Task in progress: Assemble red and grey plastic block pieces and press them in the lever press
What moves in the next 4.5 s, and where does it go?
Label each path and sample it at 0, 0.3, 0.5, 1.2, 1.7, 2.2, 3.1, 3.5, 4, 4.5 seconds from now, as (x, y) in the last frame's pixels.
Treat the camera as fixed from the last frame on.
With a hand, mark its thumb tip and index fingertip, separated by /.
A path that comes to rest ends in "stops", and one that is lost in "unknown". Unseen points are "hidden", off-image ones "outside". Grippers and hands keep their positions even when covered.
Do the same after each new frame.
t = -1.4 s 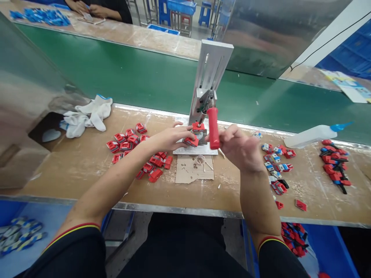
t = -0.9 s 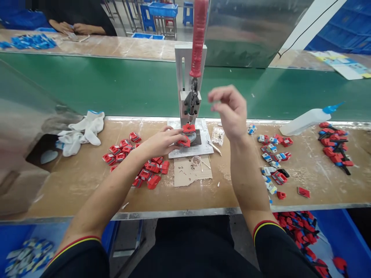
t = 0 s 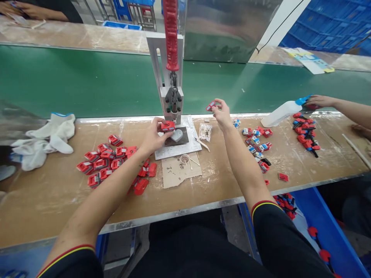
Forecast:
red press lever handle: (171, 32) (171, 32) (171, 32) (185, 119) (173, 133) (160, 135) (176, 121) (178, 127) stops
red, grey and blue block assembly: (213, 107) (201, 111) (230, 112) stops
red and grey block piece: (168, 126) (169, 125) (172, 123) (174, 127) (175, 128) (176, 127) (169, 126) (171, 129) stops
red and grey block piece: (152, 169) (152, 169) (152, 169) (152, 169) (152, 169) (152, 169) (152, 169) (152, 171) (154, 164) (159, 155)
left hand: (171, 133)/(164, 125) (172, 132)/(167, 124) (175, 131)/(170, 123) (176, 133)/(174, 125) (177, 134)/(175, 123) (178, 134)/(178, 125) (179, 124)/(175, 116) (154, 176)/(154, 166) (159, 170)/(156, 157) (159, 155)/(162, 147)
right hand: (210, 108)/(211, 102) (200, 107)/(197, 101) (206, 93)/(206, 83) (178, 117)/(173, 112) (180, 136)/(164, 136) (160, 137)/(185, 151) (151, 151)/(171, 154) (207, 140)/(213, 151) (186, 162)/(186, 165) (186, 160)/(185, 163)

